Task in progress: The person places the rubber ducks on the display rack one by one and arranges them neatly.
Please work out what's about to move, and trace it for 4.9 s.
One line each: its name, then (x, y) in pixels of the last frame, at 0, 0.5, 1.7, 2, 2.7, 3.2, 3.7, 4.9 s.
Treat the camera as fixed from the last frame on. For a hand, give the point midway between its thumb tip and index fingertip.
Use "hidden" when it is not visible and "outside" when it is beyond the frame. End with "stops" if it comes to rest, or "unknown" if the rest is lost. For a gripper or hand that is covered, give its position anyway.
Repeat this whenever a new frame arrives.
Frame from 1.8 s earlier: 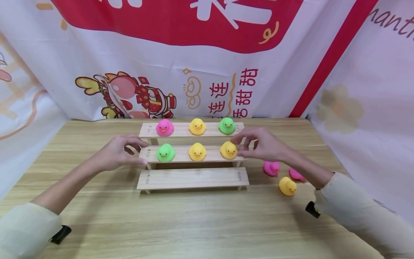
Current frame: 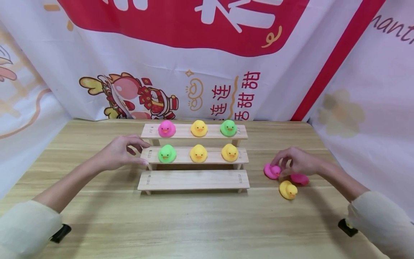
pink rubber duck: (272, 171) (273, 171) (254, 174) (245, 179) (220, 181) (194, 180) (168, 180) (168, 179)
right hand: (271, 173) (270, 174) (250, 174) (242, 179) (215, 183) (187, 182) (163, 181) (169, 177)

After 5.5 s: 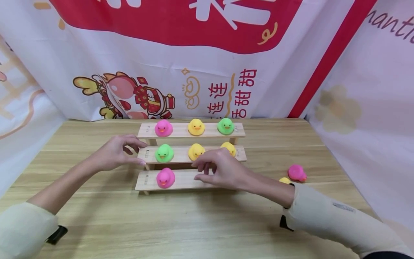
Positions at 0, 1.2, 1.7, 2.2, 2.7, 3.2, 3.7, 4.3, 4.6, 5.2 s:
yellow rubber duck: (285, 181) (285, 181) (285, 181) (285, 186) (284, 186) (281, 182) (273, 176) (265, 171) (258, 168) (246, 173)
right hand: (191, 173) (252, 166) (272, 174) (279, 181) (283, 186) (281, 183) (272, 177) (264, 170) (257, 168) (245, 173)

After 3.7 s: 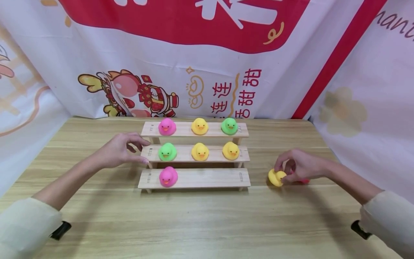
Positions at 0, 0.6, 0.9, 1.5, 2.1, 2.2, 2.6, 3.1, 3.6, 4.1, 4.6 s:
yellow rubber duck: (278, 178) (270, 172) (263, 169) (251, 174) (227, 175) (223, 175) (207, 178) (200, 179) stops
right hand: (275, 178) (267, 171) (260, 169) (249, 174) (224, 176) (220, 176) (206, 178) (197, 179) (196, 178) (197, 178) (206, 173)

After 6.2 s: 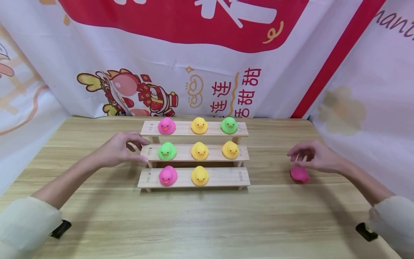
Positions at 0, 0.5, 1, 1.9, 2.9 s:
pink rubber duck: (299, 173) (299, 173) (297, 171) (280, 174) hidden
right hand: (287, 161) (302, 167) (296, 173) (281, 170) unknown

